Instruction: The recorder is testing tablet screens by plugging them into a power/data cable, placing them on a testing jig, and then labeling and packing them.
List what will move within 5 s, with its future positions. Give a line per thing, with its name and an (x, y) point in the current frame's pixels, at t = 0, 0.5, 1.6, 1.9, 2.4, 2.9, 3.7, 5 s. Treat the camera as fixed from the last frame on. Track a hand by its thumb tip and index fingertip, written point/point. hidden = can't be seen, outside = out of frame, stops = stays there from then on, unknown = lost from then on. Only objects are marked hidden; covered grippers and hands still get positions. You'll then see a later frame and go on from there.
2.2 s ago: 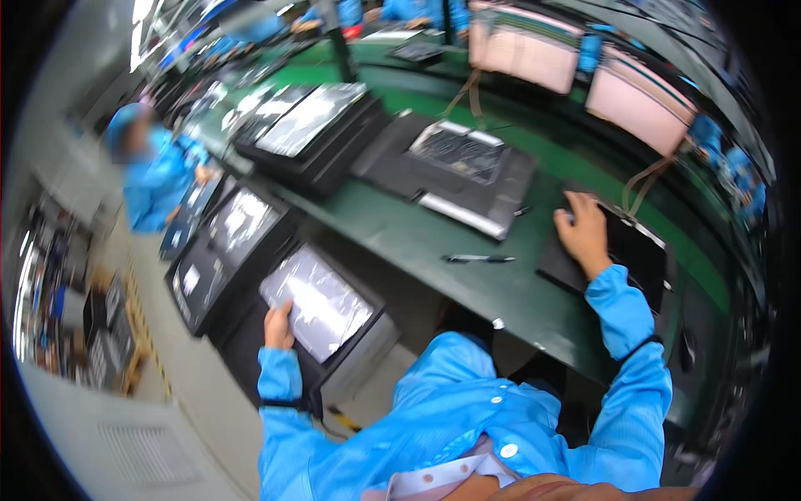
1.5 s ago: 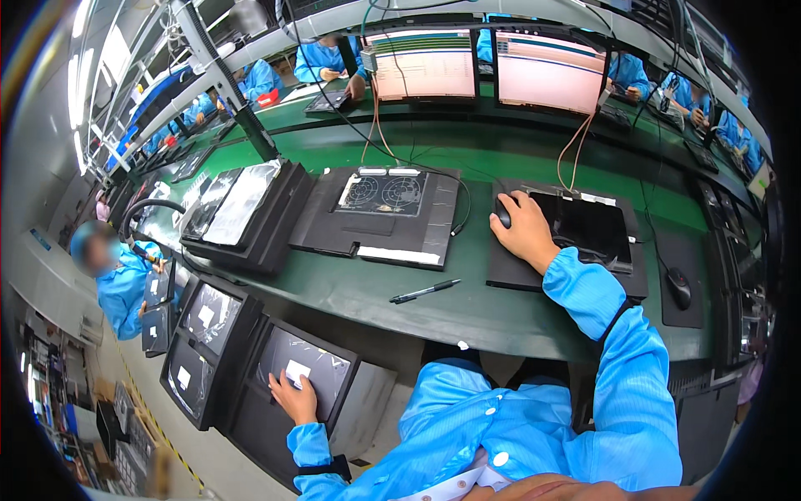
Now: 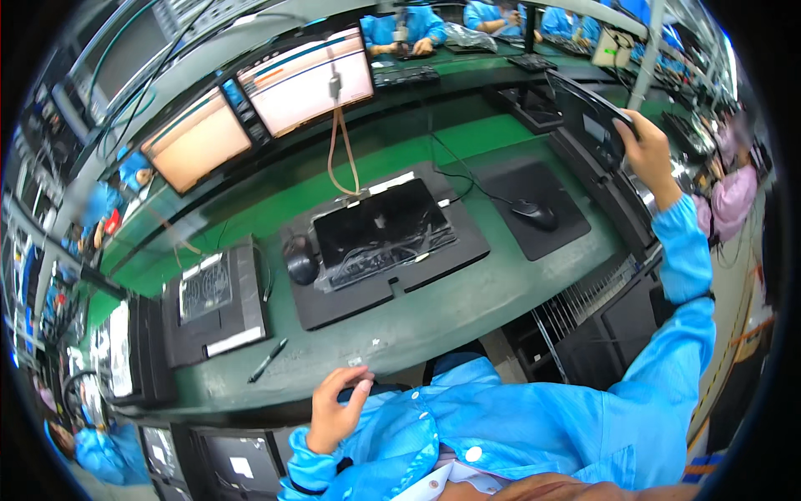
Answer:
tablet in protective film: (588, 119) (271, 426) (299, 450) (309, 448) (229, 398) (214, 294) stops
black foam tray: (526, 105) (526, 105) (526, 105) (526, 105) (526, 105) (526, 105) (526, 105) (484, 115)
black USB cable: (267, 296) (267, 296) (299, 416) (312, 413) (249, 281) stops
left hand: (365, 383)/(366, 370) (262, 442)/(278, 423) (295, 482)/(298, 465) (306, 484)/(304, 463) (197, 416)/(213, 401) (213, 336)/(180, 316) (210, 334)/(183, 318) (200, 347)/(173, 323)
right hand: (620, 125)/(620, 113) (324, 427)/(310, 412) (295, 416)/(282, 417) (306, 411)/(300, 414) (241, 352)/(248, 355) (235, 283)/(239, 284) (256, 312)/(247, 300) (508, 104)/(508, 117)

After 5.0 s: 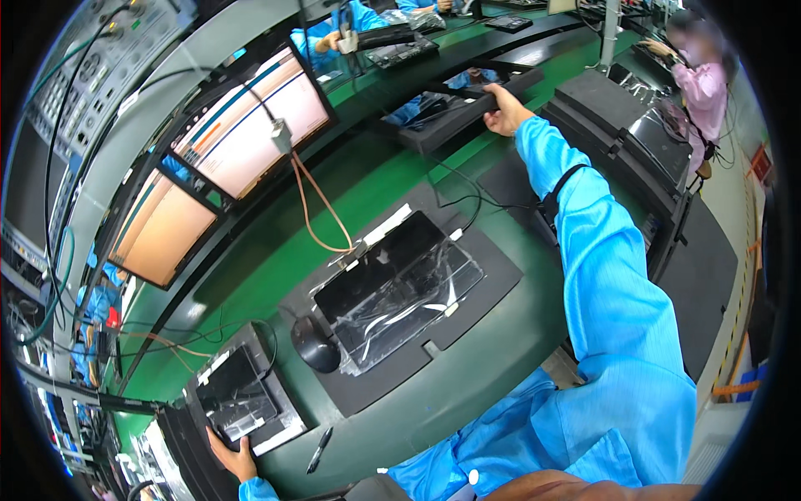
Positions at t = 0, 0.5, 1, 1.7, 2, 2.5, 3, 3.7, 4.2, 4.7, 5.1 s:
tablet in protective film: (423, 110) (525, 84) (611, 99) (615, 109) stops
tablet in protective film: (482, 80) (598, 56) (675, 153) (670, 147) stops
black foam tray: (457, 103) (572, 76) (646, 131) (645, 142) stops
black USB cable with white plug: (456, 234) (456, 234) (456, 234) (456, 234) (456, 234) (456, 234) (456, 234) (456, 234) (463, 224) (453, 229) (470, 211)
left hand: (243, 440)/(207, 427) (239, 436)/(207, 424) (214, 452)/(211, 443) (445, 413)/(434, 399) (441, 411)/(430, 402) (434, 411)/(430, 411) (437, 412)/(433, 412) (434, 413)/(432, 413) (452, 346)/(413, 322) (441, 323)/(399, 295) (418, 325)/(405, 300)
right hand: (484, 86)/(488, 101) (594, 80)/(588, 87) (618, 132)/(615, 146) (525, 287)/(534, 282) (496, 346)/(509, 343) (547, 207)/(543, 175) (549, 212)/(545, 183) (549, 213)/(543, 189) (472, 228)/(454, 211) (458, 233)/(452, 223) (469, 220)/(464, 202)

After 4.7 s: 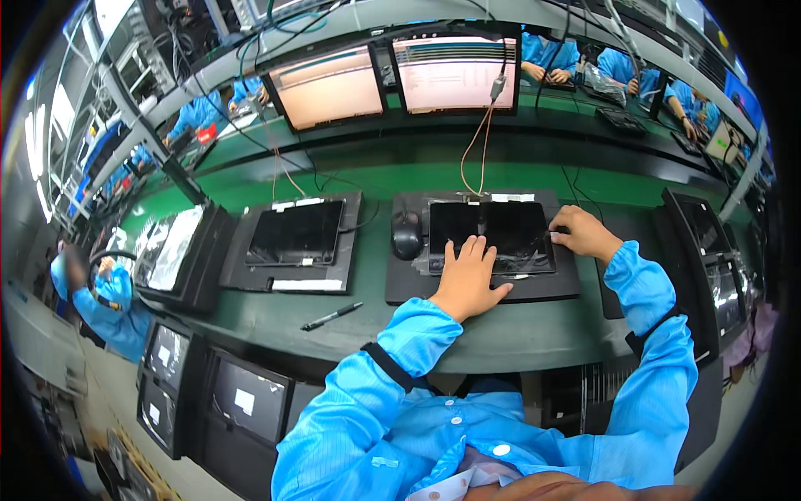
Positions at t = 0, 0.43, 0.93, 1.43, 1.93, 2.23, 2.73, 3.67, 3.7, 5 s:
tablet in protective film: (491, 237) (498, 238) (223, 444) (242, 459) stops
tablet in protective film: (702, 227) (702, 227) (702, 227) (702, 227) (702, 227) (702, 227) (698, 226) (717, 196) (721, 188) (313, 331)
black USB cable with white plug: (554, 233) (578, 220) (560, 266) (560, 266) (560, 266) (560, 266) (560, 266) (560, 266) (560, 266) (421, 317)
left hand: (505, 288)/(491, 247) (497, 268)/(505, 241) (206, 450)/(202, 442) (228, 461)/(207, 462) (382, 350)/(379, 337) (427, 330)/(428, 320) (428, 327)/(429, 322) (434, 337)/(433, 317) (437, 340)/(434, 315) (291, 360)/(298, 341)
right hand: (555, 239)/(555, 230) (573, 226)/(576, 215) unknown

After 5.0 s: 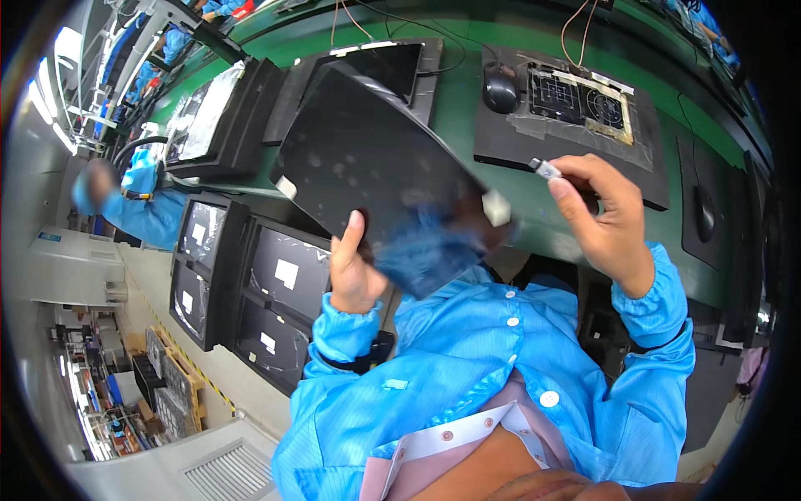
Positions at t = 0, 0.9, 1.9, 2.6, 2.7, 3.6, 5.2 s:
tablet in protective film: (388, 179) (408, 173) (600, 118) (586, 116) (582, 119) (589, 110) (589, 110)
black pen: (403, 169) (403, 169) (403, 169) (403, 169) (403, 169) (404, 168) (280, 327)
black USB cable with white plug: (546, 169) (517, 195) (666, 145) hidden hidden hidden hidden
left hand: (354, 218)/(363, 195) (383, 193)/(401, 176) (620, 135)/(627, 137) (611, 139)/(617, 168) (602, 174)/(592, 174) (285, 308)/(284, 299) (307, 336)/(283, 350)
right hand: (553, 186)/(551, 169) (530, 206)/(529, 199) (661, 198)/(666, 143) (648, 176)/(651, 132) (646, 180)/(649, 135) (434, 161)/(428, 148) (270, 344)/(270, 340)

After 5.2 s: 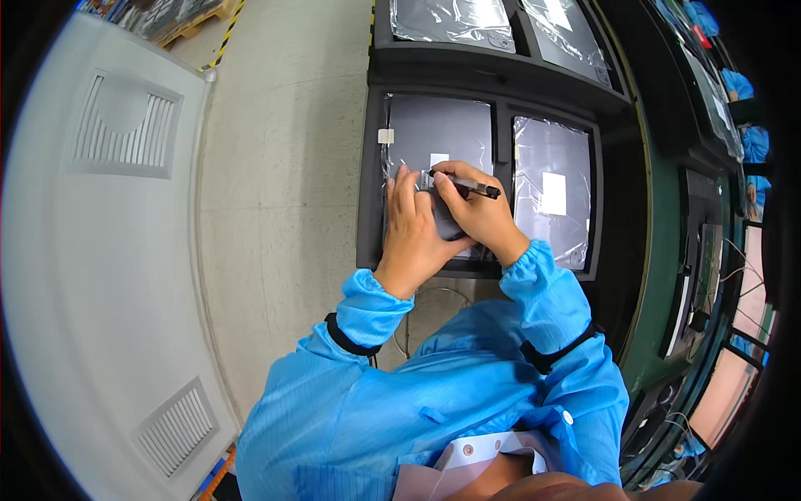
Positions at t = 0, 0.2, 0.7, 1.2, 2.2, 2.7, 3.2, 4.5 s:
black pen: (466, 184) (459, 183) (639, 316) (648, 372) (647, 354) stops
black foam sheet: hidden hidden hidden hidden outside outside hidden (673, 394)
left hand: (470, 237)/(431, 199) (468, 236)/(433, 201) (483, 245)/(468, 221) (624, 360)/(664, 338) (669, 308)/(688, 291) (644, 385)/(661, 383) (620, 442)/(638, 407) (673, 294)/(706, 280)
right hand: (441, 180)/(440, 171) (441, 177)/(440, 167) (626, 333)/(631, 335) (627, 405)/(633, 405) outside outside unknown

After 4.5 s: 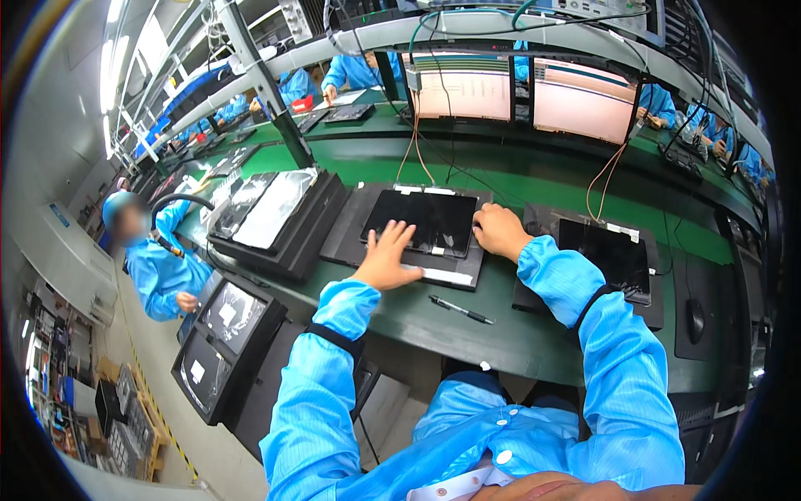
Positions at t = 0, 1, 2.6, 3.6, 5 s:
tablet in protective film: (419, 222) (307, 374) stops
tablet in protective film: hidden hidden hidden (746, 324) (417, 382)
black USB cable: (479, 223) (486, 257) (486, 257) (486, 257) (447, 358)
left hand: (417, 273)/(410, 225) (279, 375)/(283, 371) (499, 334)/(501, 329) (600, 421)/(610, 335) (401, 406)/(397, 398)
right hand: (477, 231)/(481, 223) (537, 225)/(541, 204) (743, 346)/(751, 328) (754, 221)/(746, 202) (475, 352)/(451, 353)

